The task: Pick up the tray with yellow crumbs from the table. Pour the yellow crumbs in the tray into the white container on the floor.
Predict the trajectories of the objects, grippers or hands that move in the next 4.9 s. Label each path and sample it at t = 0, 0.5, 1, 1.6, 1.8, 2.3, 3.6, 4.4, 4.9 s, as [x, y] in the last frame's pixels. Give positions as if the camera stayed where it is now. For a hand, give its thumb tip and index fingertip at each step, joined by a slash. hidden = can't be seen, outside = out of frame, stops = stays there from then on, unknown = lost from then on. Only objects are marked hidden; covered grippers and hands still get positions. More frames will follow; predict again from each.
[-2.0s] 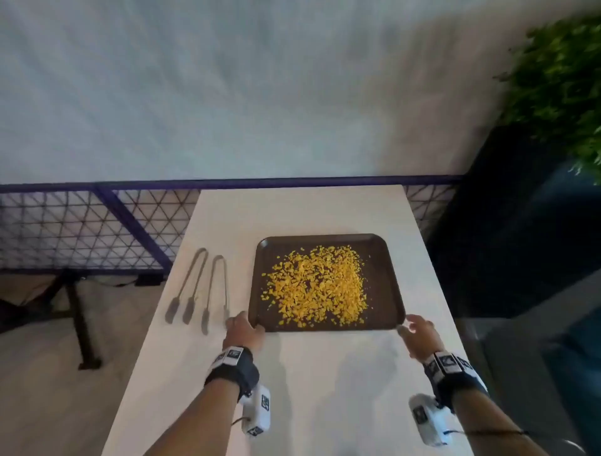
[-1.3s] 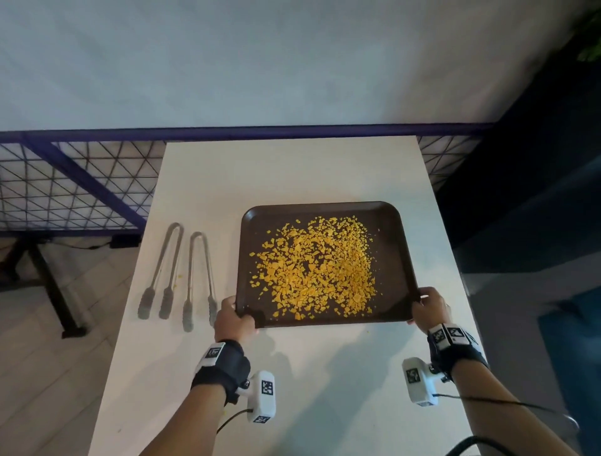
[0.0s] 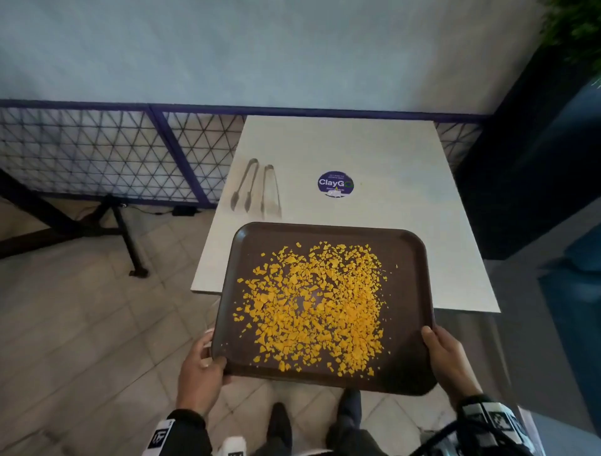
brown plastic tray: [324, 306] [290, 382] [304, 414] [293, 376] [291, 364] [288, 353] [297, 344] [292, 345] [293, 345]
yellow crumbs: [315, 307] [278, 385] [291, 416] [284, 377] [283, 365] [280, 353] [286, 340] [280, 342] [283, 338]
left hand: [221, 359]/[218, 331] [187, 428]/[186, 410] outside/[203, 451] [223, 404]/[220, 396] [227, 388]/[226, 383] [232, 369]/[227, 361] [295, 396]/[312, 380] [314, 387]/[318, 368] [269, 370]/[266, 350]
right hand: [424, 329]/[414, 334] [391, 409]/[386, 411] [399, 426]/[392, 442] [356, 386]/[351, 401] [346, 372]/[342, 385] [337, 361]/[336, 368] [338, 355]/[337, 360] [332, 354]/[331, 359] [335, 354]/[332, 361]

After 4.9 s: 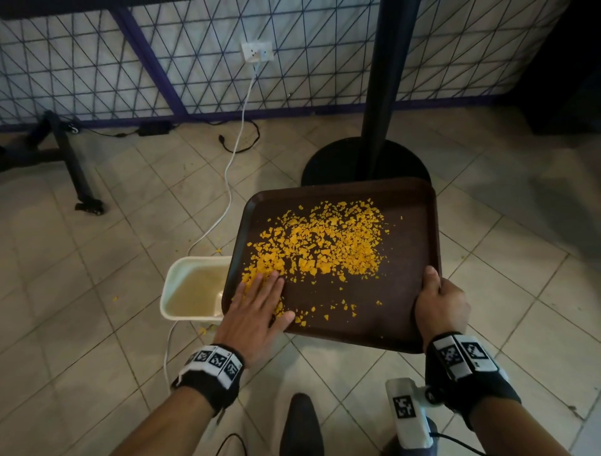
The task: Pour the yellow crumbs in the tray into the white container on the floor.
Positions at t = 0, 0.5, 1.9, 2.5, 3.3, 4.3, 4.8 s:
yellow crumbs: [315, 246] [308, 252] [296, 250] [297, 241] [291, 245] [273, 235] [270, 246]
left hand: [292, 313]/[281, 279] [335, 348]/[331, 306] [366, 303]/[360, 268] [389, 323]/[383, 282] [367, 275]/[359, 241] [325, 254]/[313, 226] [366, 224]/[356, 196]
right hand: [436, 268]/[424, 286] [437, 265]/[426, 284] [430, 268]/[416, 286] [433, 263]/[419, 279] [430, 266]/[414, 279] [428, 262]/[409, 277] [419, 262]/[401, 278]

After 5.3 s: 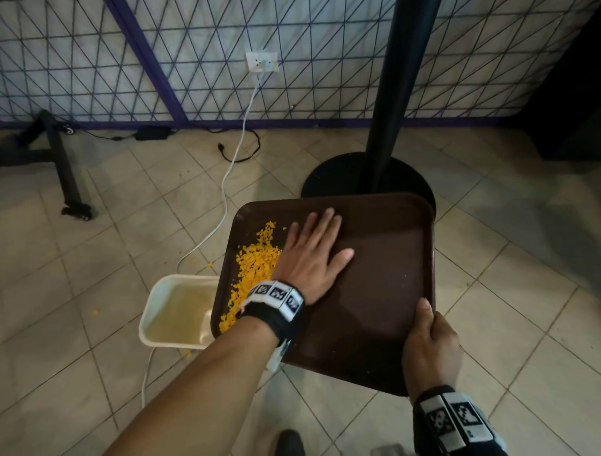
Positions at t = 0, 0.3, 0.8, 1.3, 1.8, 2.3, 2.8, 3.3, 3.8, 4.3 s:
yellow crumbs: [252, 270] [246, 261] [269, 293] [265, 292] [262, 297] [236, 283] [243, 297] [231, 285] [235, 285] [231, 295]
left hand: [346, 251]/[336, 218] [316, 245]/[302, 219] [285, 238]/[270, 216] [264, 255]/[247, 238] [258, 268]/[243, 250] [303, 275]/[287, 245] [338, 294]/[322, 255] [291, 299]/[275, 265] [271, 318]/[254, 286] [288, 342]/[274, 305]

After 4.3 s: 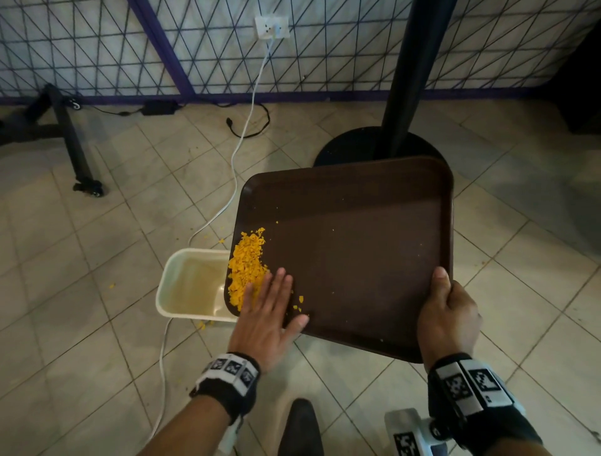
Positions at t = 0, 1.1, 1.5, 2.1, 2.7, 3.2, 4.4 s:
yellow crumbs: [246, 267] [241, 273] [240, 267] [243, 266] [241, 268] [249, 244] [244, 265]
left hand: [303, 315]/[289, 280] [321, 346]/[314, 302] [253, 334]/[247, 306] [290, 342]/[283, 307] [372, 376]/[367, 330] [263, 276]/[257, 251] [275, 282]/[257, 259]

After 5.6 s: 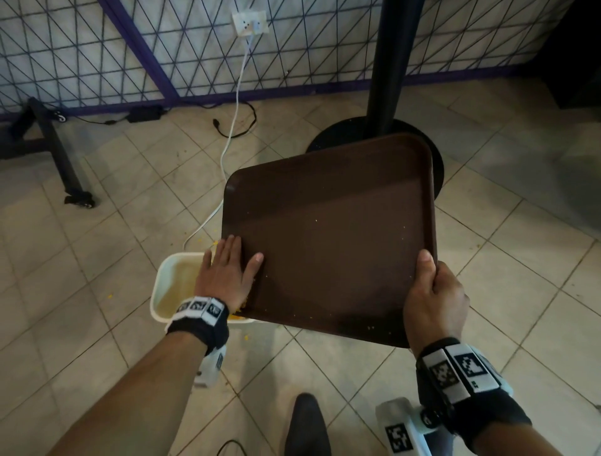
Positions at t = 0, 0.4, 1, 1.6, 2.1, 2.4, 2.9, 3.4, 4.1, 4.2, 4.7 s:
yellow crumbs: [237, 314] [239, 281] [239, 296] [222, 283] [221, 290] [225, 296] [232, 307] [214, 299] [221, 315] [223, 315] [218, 310]
left hand: [258, 253]/[237, 238] [249, 282]/[239, 265] [251, 293]/[240, 269] [242, 320]/[229, 289] [255, 330]/[244, 300] [251, 264]/[238, 245] [248, 307]/[235, 293] [252, 303]/[239, 293] [354, 367]/[345, 320] [316, 352]/[308, 314] [289, 335]/[283, 299]

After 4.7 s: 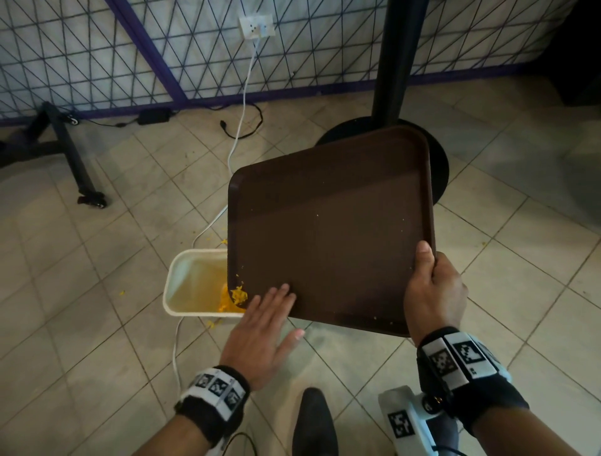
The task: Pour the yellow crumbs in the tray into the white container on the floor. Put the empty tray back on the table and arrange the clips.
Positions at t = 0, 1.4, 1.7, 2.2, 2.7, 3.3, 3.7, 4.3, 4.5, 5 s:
brown plastic tray: [331, 231] [317, 224] [327, 227] [331, 221] [334, 219] [335, 217] [353, 220] [378, 296] [434, 327] hidden
yellow crumbs: [233, 298] [245, 303] stops
left hand: [297, 328]/[291, 293] [240, 277]/[234, 261] [258, 292]/[246, 274] [270, 317]/[263, 295] [272, 320]/[268, 295] [257, 321]/[253, 295] [226, 276]/[217, 266] [203, 335]/[217, 324] [149, 369]/[171, 346] unknown
right hand: [427, 241]/[411, 264] [417, 237]/[402, 260] [423, 239]/[408, 265] [432, 235]/[416, 262] [437, 232]/[420, 260] [444, 230]/[425, 257] [465, 235]/[442, 260] [556, 320]/[531, 354] outside unknown

